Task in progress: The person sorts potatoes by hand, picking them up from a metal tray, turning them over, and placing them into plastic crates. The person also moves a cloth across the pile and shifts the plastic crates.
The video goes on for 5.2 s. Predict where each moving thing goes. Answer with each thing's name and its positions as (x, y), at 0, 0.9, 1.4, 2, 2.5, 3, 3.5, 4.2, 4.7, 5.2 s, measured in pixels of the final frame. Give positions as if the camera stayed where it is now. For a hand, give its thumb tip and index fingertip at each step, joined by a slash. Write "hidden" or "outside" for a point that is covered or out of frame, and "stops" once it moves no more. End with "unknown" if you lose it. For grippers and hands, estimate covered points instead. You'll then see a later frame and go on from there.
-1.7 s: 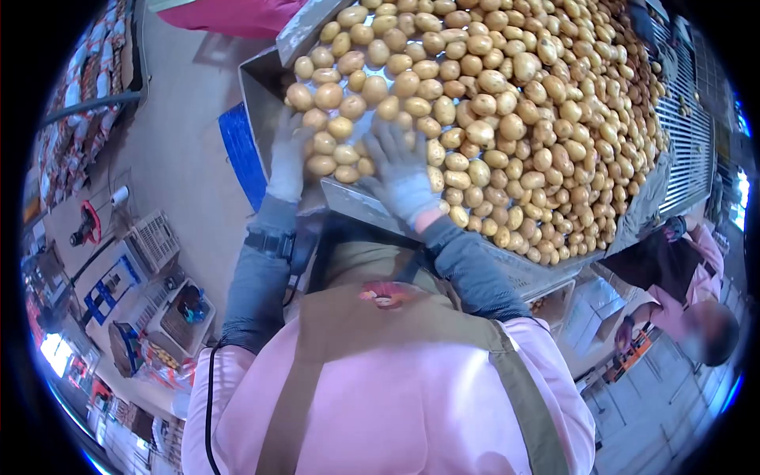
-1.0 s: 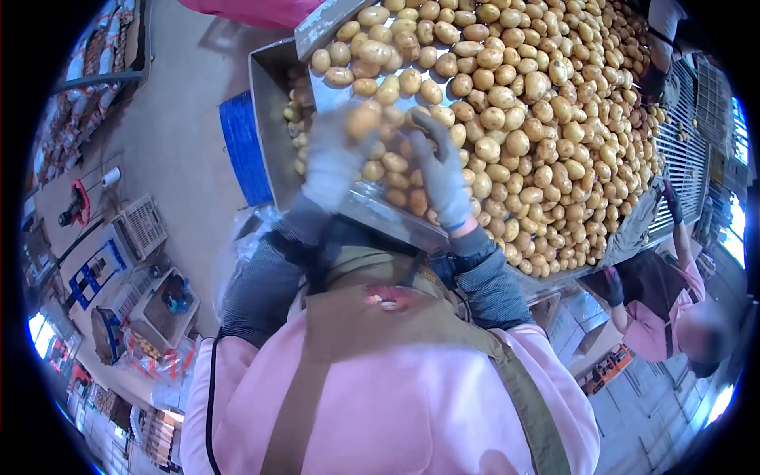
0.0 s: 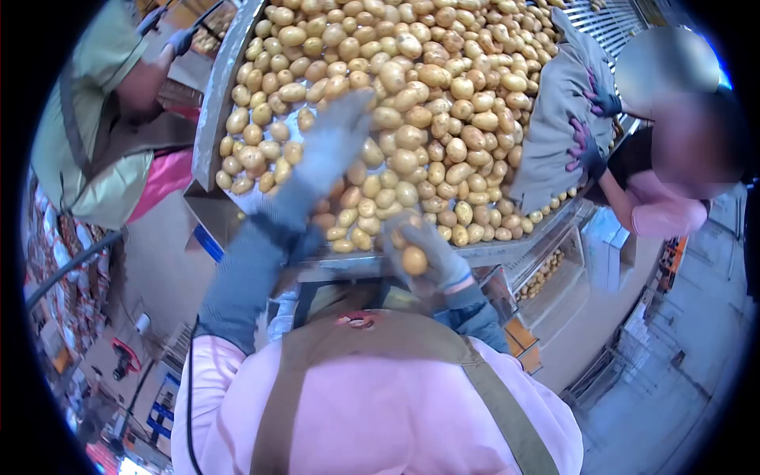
handful of yellow potatoes: (412, 256) (466, 227) (465, 208) (482, 205) (529, 289) (619, 311) hidden hidden hidden hidden
small brownish potato: hidden hidden hidden hidden hidden (592, 292) (536, 316) hidden hidden hidden
left hand: (368, 119)/(369, 94) (418, 53)/(422, 30) (458, 192)/(468, 165) (472, 181)/(484, 158) (528, 279)/(531, 254) (597, 301)/(590, 281) (556, 330)/(570, 310) (363, 267)/(361, 253) (239, 214)/(242, 197) (250, 202)/(229, 198)
right hand: (399, 234)/(387, 230) (496, 214)/(464, 191) (438, 209)/(471, 188) (493, 210)/(483, 180) (557, 294)/(544, 266) (621, 311)/(625, 305) (551, 312)/(547, 303) (484, 264)/(489, 250) (296, 176)/(287, 144) (319, 270)/(304, 250)

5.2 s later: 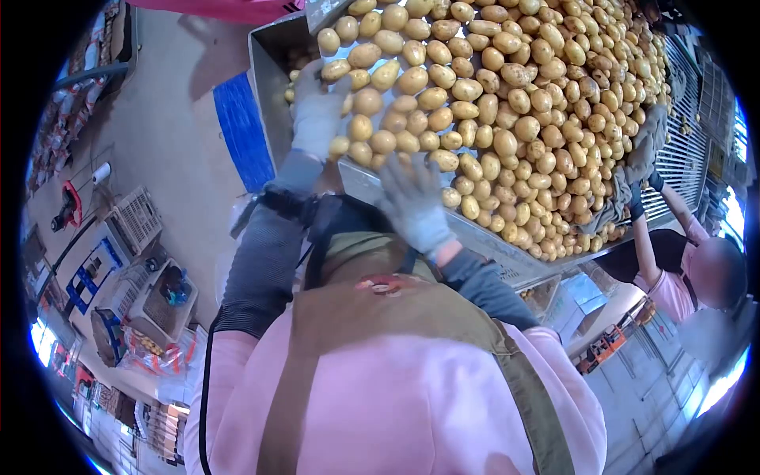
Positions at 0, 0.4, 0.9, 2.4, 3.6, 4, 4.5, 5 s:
blemished potato: hidden hidden hidden hidden hidden hidden (534, 145) (539, 295)
left hand: (357, 77)/(327, 59) (348, 80)/(339, 59) (344, 64)/(321, 54) (354, 97)/(344, 74) (419, 21)/(420, 12) (489, 94)/(489, 69) (459, 25)/(474, 21) (480, 51)/(478, 48)
right hand: (388, 195)/(387, 166) (407, 39)/(417, 14) (423, 77)/(436, 45) (442, 64)/(449, 40) (440, 125)/(459, 92) (490, 121)/(496, 99) (563, 132)/(532, 109) (545, 286)/(543, 274)

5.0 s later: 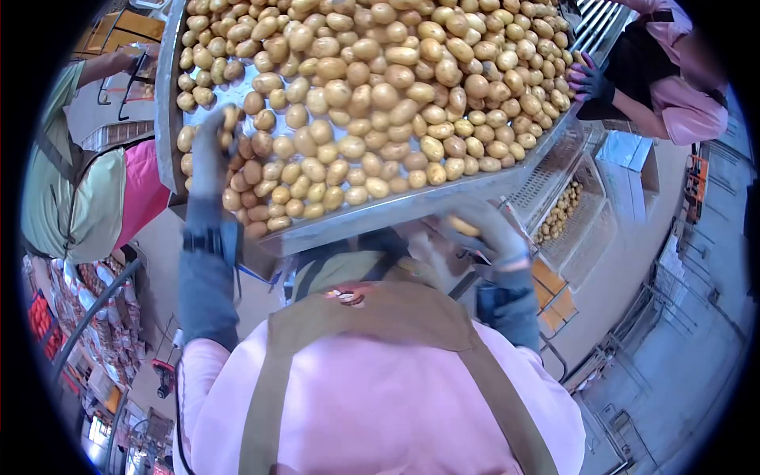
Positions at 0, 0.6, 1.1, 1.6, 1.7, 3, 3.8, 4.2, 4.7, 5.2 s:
small yellow potatoes: (229, 118) (449, 247) hidden hidden hidden hidden hidden hidden hidden hidden
small yellow potato: hidden hidden (379, 119) (530, 212) (547, 183) hidden hidden hidden hidden hidden
long greenish-yellow potato: hidden hidden hidden hidden hidden hidden hidden hidden (338, 125) (500, 201)
round yellow potato: hidden hidden hidden hidden hidden hidden hidden (303, 146) (348, 158) (482, 226)
oval tan potato: hidden hidden hidden hidden hidden hidden hidden hidden (244, 83) (503, 231)
left hand: (225, 115)/(232, 107) (437, 247)/(450, 227) (384, 130)/(371, 112) (326, 241)/(329, 226) (295, 236)/(299, 228) (199, 141)/(193, 133) (215, 74)/(212, 64) (254, 106)/(246, 91) (254, 85)/(247, 72) (449, 189)/(454, 155)
right hand: (461, 211)/(451, 200) (454, 243)/(446, 229) (502, 199)/(503, 187) (518, 222)/(527, 209) (536, 197)/(553, 185) (307, 132)/(295, 116) (253, 38)/(257, 20) (284, 135)/(284, 108) (337, 150)/(333, 114) (517, 210)/(494, 177)

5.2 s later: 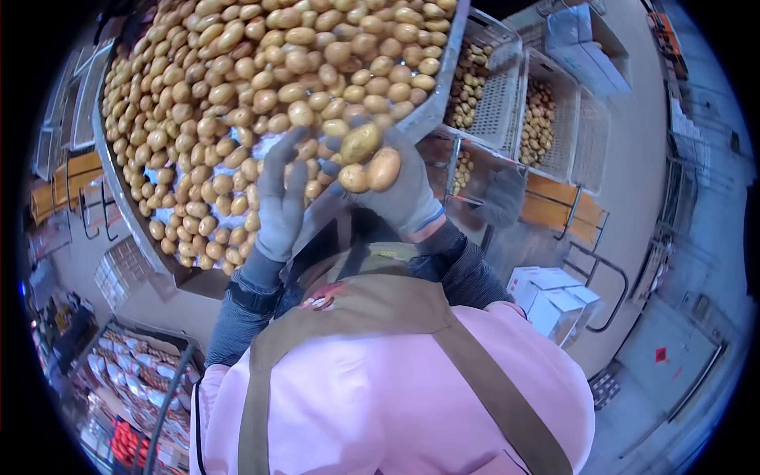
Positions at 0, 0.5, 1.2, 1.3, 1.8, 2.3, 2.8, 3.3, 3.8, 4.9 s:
long greenish-yellow potato: (360, 142) (397, 147) (374, 162) (383, 159) (590, 227) hidden hidden hidden hidden hidden
round yellow potato: (354, 177) (400, 193) hidden hidden hidden hidden hidden hidden hidden hidden
oval tan potato: (384, 169) (426, 187) (504, 107) hidden hidden hidden hidden hidden hidden hidden
round blemished potato: hidden hidden hidden hidden hidden hidden hidden hidden (216, 198) (382, 173)
left hand: (302, 163)/(300, 131) (396, 161)/(400, 120) (342, 133)/(384, 138) (349, 145)/(385, 137) (312, 163)/(329, 157) (220, 283)/(213, 276) (182, 278)/(185, 267) (204, 262)/(188, 263) (209, 264)/(200, 261) (197, 257)/(191, 249)
right hand: (376, 140)/(346, 125) (416, 171)/(392, 144) (517, 114)/(503, 108) (484, 124)/(470, 117) (594, 226)/(587, 221) (289, 205)/(263, 183) (192, 223)/(181, 206) (197, 189)/(178, 170) (263, 229)/(242, 227) (377, 161)/(368, 156)

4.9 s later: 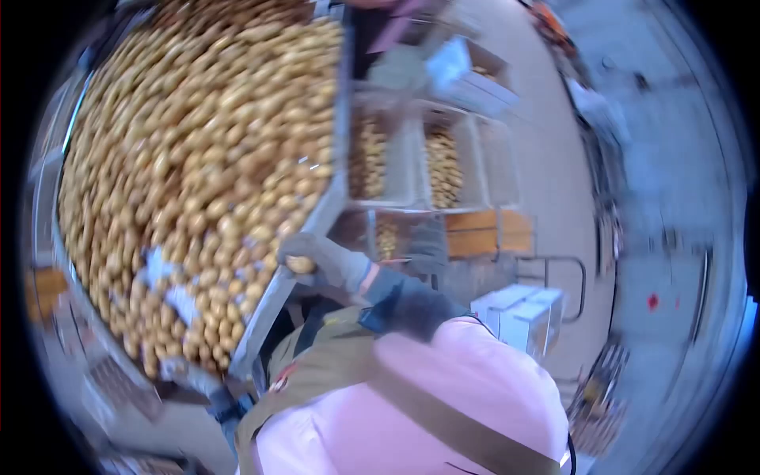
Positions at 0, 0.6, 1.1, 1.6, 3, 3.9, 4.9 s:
left hand: (174, 370)/(167, 364) (179, 370)/(172, 368) (181, 371)/(176, 367) (174, 384)/(171, 376) (199, 379)/(189, 382) (201, 388)/(196, 388) (189, 338)/(176, 333)
right hand: (294, 255)/(287, 253) (330, 194)/(323, 178) (185, 324)/(162, 310) (203, 371)/(193, 371) (210, 361)/(189, 363) (236, 321)/(231, 332) (209, 251)/(202, 244)

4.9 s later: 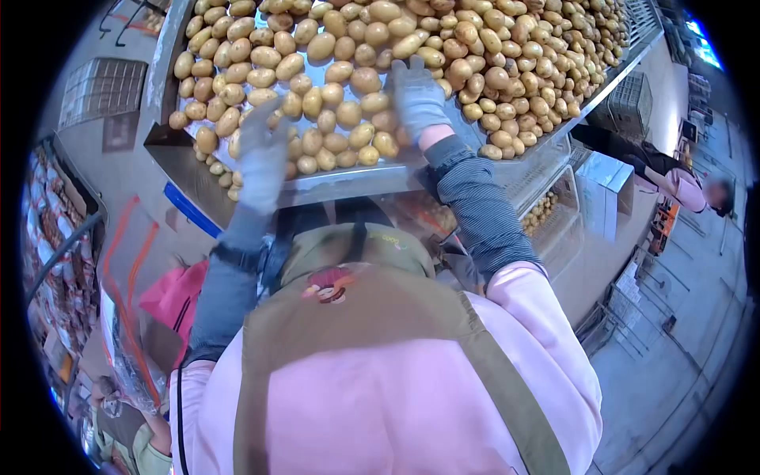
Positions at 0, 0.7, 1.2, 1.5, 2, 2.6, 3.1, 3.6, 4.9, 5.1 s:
pear-shaped potato: hidden hidden hidden (444, 88) (464, 140) (486, 157) hidden hidden hidden hidden
oval tan potato: hidden hidden hidden hidden hidden (470, 70) (524, 260) (531, 263) hidden hidden
left hand: (288, 120)/(277, 99) (444, 195)/(461, 175) (454, 84)/(461, 75) (447, 104)/(442, 71) (449, 13)/outside (467, 50)/(481, 70) (434, 156)/(433, 148) (456, 196)/(451, 187) (274, 168)/(281, 157) (360, 74)/(364, 55)
right hand: (397, 82)/(398, 70) (452, 176)/(427, 175) (551, 155)/(556, 145) (456, 104)/(477, 81) (473, 126)/(470, 110) (485, 147)/(493, 112) (536, 241)/(530, 237) (554, 252)/(540, 227) (387, 80)/(389, 74) (395, 84)/(400, 77)

